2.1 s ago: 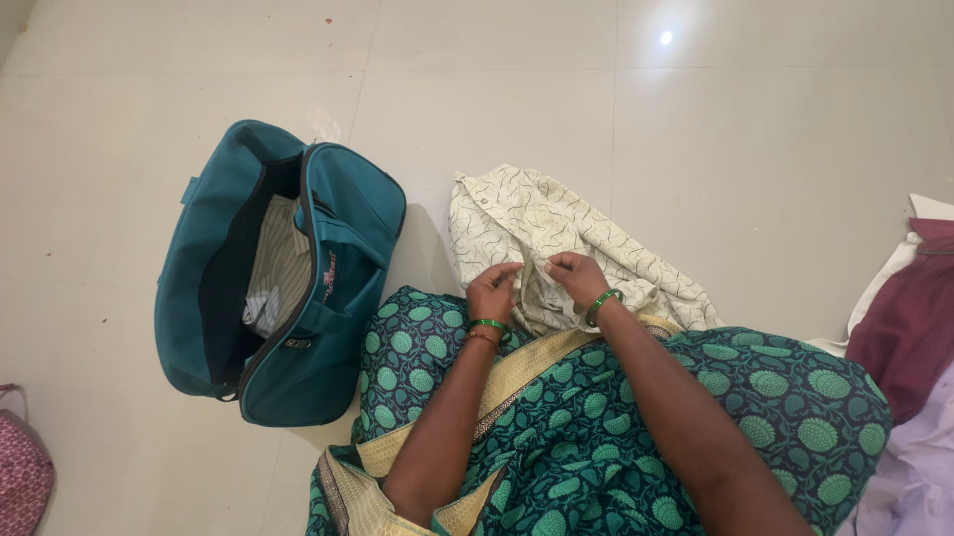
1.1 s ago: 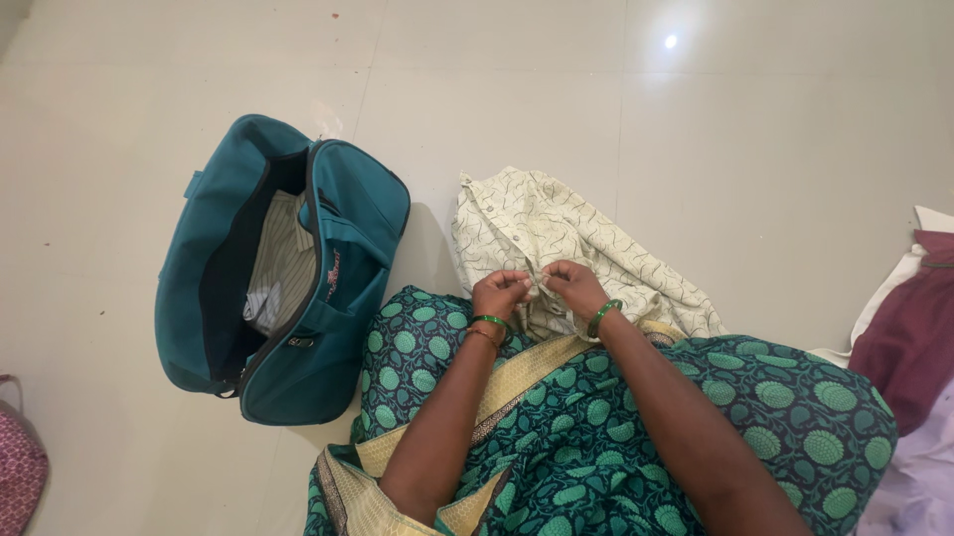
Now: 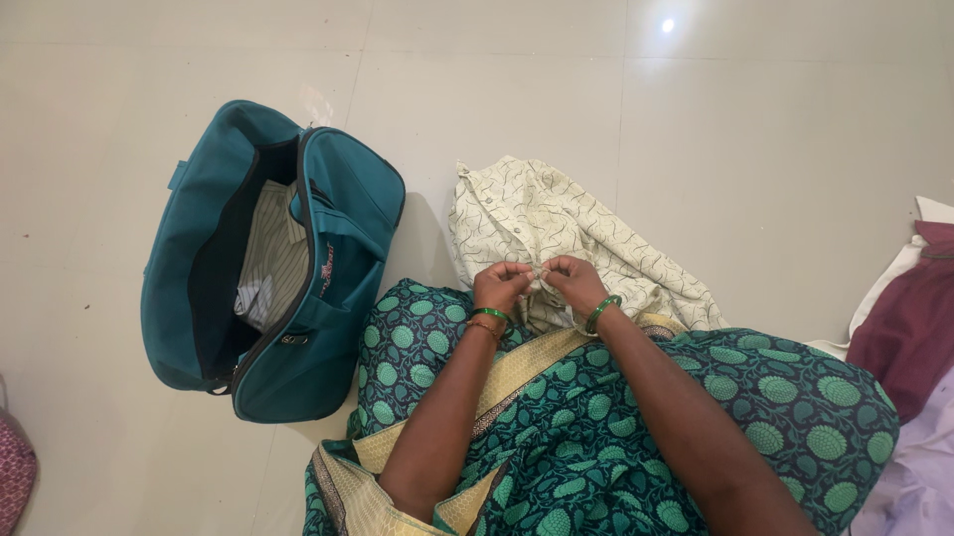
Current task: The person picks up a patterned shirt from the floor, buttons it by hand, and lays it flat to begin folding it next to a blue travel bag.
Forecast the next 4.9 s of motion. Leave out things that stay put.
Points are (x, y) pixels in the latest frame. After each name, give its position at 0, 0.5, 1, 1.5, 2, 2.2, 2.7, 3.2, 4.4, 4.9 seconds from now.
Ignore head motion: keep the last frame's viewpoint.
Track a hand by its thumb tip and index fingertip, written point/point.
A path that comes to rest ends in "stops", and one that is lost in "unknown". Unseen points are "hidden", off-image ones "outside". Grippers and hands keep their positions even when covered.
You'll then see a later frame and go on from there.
left hand: (532, 275)/(529, 270) (532, 276)/(529, 271) (532, 273)/(530, 267) (529, 268)/(530, 265) (529, 265)/(522, 264) (527, 265)/(519, 263) (527, 260)/(515, 251) (531, 268)/(527, 267) (514, 253)/(518, 255) (518, 242)/(508, 249)
right hand: (544, 276)/(542, 272) (548, 275)/(543, 273) (542, 274)/(541, 272) (538, 273)/(544, 269) (536, 273)/(541, 270) (536, 272)/(540, 270) (542, 266)/(546, 270) (578, 260)/(579, 259) (540, 278)/(543, 275) (540, 334)/(544, 320)

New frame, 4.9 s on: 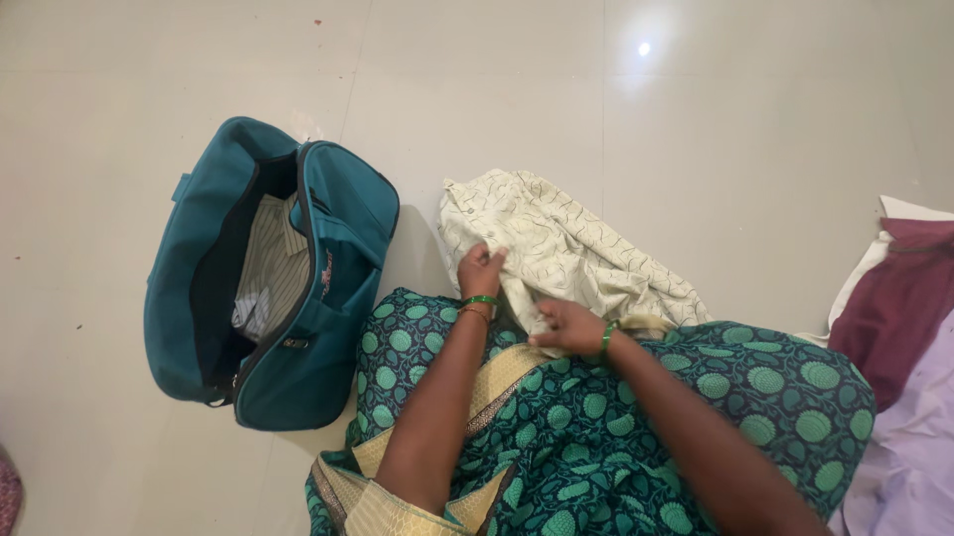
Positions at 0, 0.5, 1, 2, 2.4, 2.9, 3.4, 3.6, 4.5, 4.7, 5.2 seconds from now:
left hand: (508, 249)/(499, 256) (480, 247)/(474, 248) (523, 292)/(521, 287) (540, 293)/(542, 296) (543, 308)/(540, 302) (541, 305)/(540, 300) (540, 307)/(539, 303) (539, 308)/(538, 304) (542, 310)/(539, 306) (541, 311)/(538, 304) (539, 299)/(533, 298)
right hand: (530, 338)/(535, 324) (625, 337)/(618, 329) (591, 276)/(579, 268) (550, 273)/(550, 266) (559, 290)/(562, 289) (548, 305)/(554, 303) (550, 308)/(549, 309) (551, 309)/(548, 310) (549, 313)/(550, 311) (547, 313)/(550, 310) (539, 308)/(548, 306)

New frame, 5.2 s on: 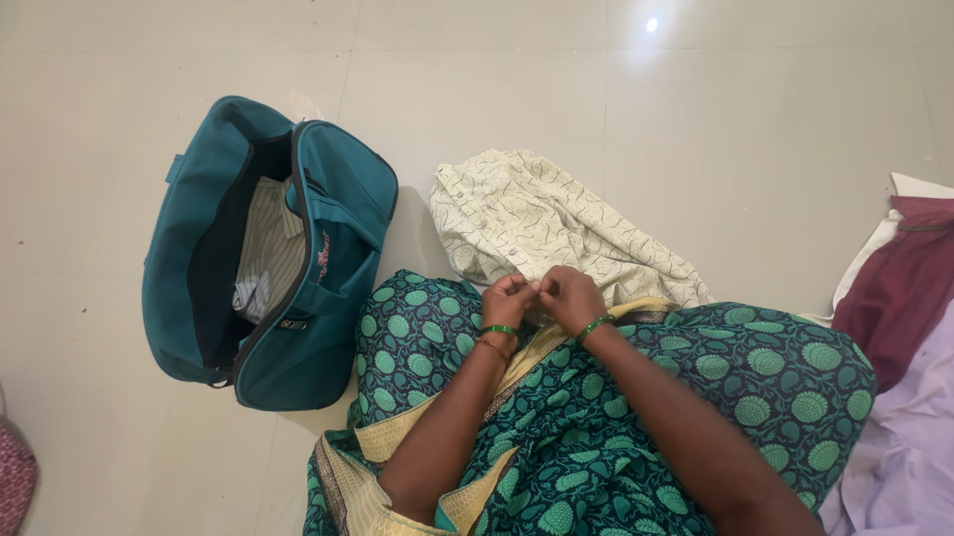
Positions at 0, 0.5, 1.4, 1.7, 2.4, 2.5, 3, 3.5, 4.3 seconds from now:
left hand: (539, 284)/(533, 283) (530, 276)/(524, 276) (527, 277)/(521, 275) (523, 275)/(514, 267) (514, 250)/(505, 240) (518, 252)/(507, 236) (554, 299)/(561, 290) (569, 283)/(558, 264) (553, 300)/(548, 296)
right hand: (539, 292)/(547, 289) (538, 287)/(544, 284) (541, 279)/(543, 277) (535, 288)/(538, 284) (583, 273)/(578, 273) (588, 261)/(583, 260) (609, 229)/(609, 224) (598, 237)/(598, 235) (573, 285)/(572, 281)

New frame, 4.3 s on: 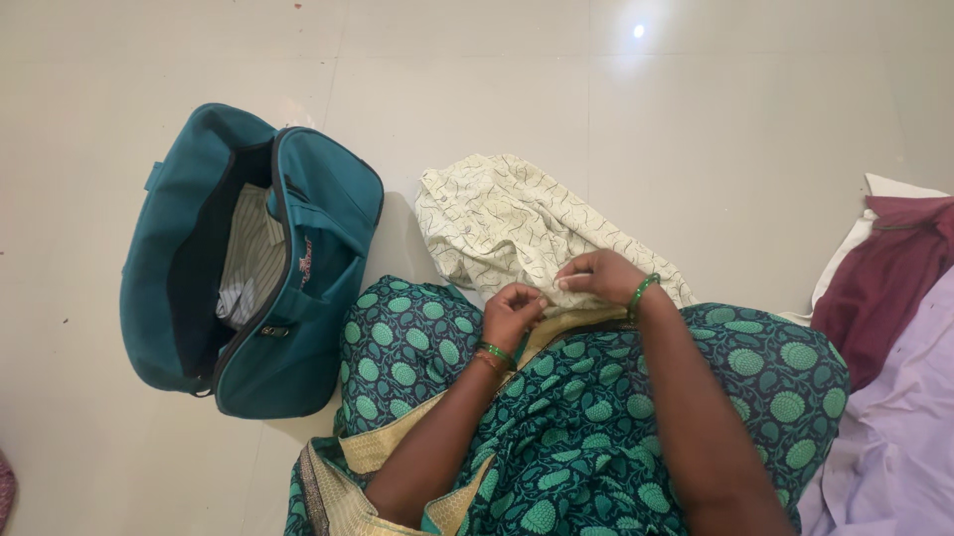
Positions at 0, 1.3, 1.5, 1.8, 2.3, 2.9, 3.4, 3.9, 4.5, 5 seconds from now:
right hand: (562, 285)/(561, 281) (548, 306)/(560, 298) (548, 302)/(557, 295) (551, 299)/(557, 295) (552, 299)/(553, 296) (556, 302)/(553, 302) (548, 309)/(551, 304) (545, 307)/(552, 303) (547, 296)/(550, 296) (542, 303)/(544, 299)

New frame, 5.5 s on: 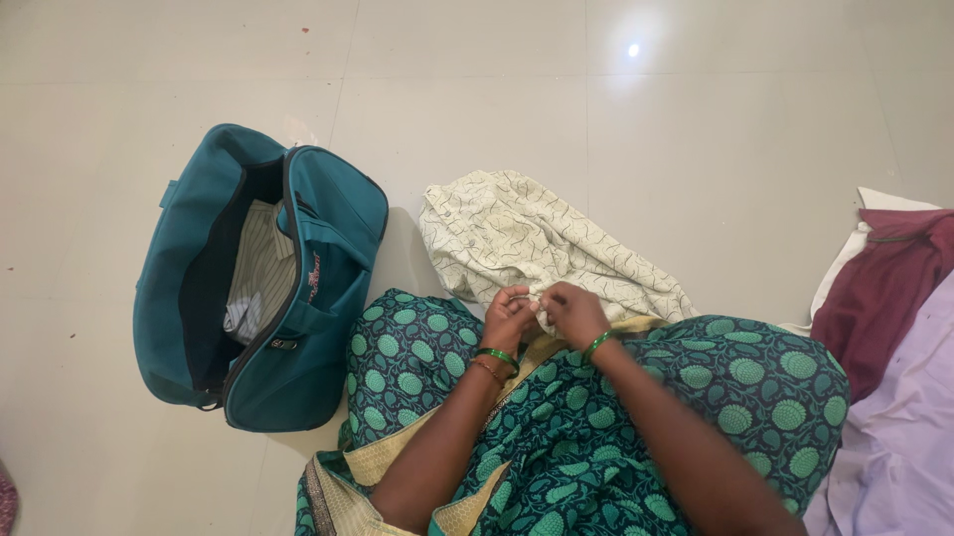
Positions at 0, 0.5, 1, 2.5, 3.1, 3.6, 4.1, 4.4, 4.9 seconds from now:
cream patterned button-up shirt: (534, 246) (534, 247) (536, 264) (574, 281) (577, 283) (582, 290) (569, 288) stops
left hand: (536, 304)/(528, 291) (503, 281)/(499, 272) (467, 237)/(449, 234) (552, 268)/(552, 263) (546, 271)/(549, 268) (551, 293)/(549, 286) (528, 279)/(534, 259) (510, 294)/(510, 290) (514, 289)/(520, 278)
right hand: (542, 304)/(543, 305) (585, 281)/(584, 276) (596, 323)/(588, 317) (597, 266)/(601, 259) (589, 269)/(591, 287) (599, 274)/(586, 288) (600, 280)/(589, 287) (597, 275)/(588, 279) (598, 268)/(588, 274)

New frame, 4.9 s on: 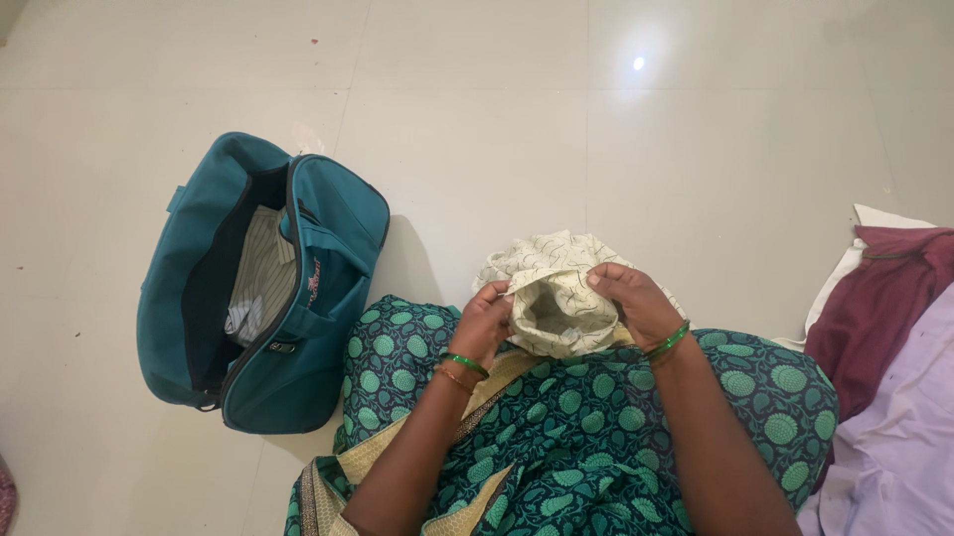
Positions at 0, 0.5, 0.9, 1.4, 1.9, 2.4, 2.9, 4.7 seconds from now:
cream patterned button-up shirt: (562, 292) (560, 292) (561, 293) (560, 291) (555, 290) (544, 285) (532, 288) (858, 117)
left hand: (511, 297)/(517, 287) (505, 288)/(522, 293) (499, 283)/(514, 283) (500, 284)/(513, 274) (492, 294)/(490, 288) (438, 275)/(446, 251) (423, 263)/(428, 232) (583, 203)/(577, 134)
right hand: (593, 277)/(583, 282) (596, 274)/(587, 276) (571, 295)/(576, 283) (585, 285)/(586, 272) (584, 287)/(585, 265) (539, 363)/(530, 329) (553, 285)/(546, 274) outside

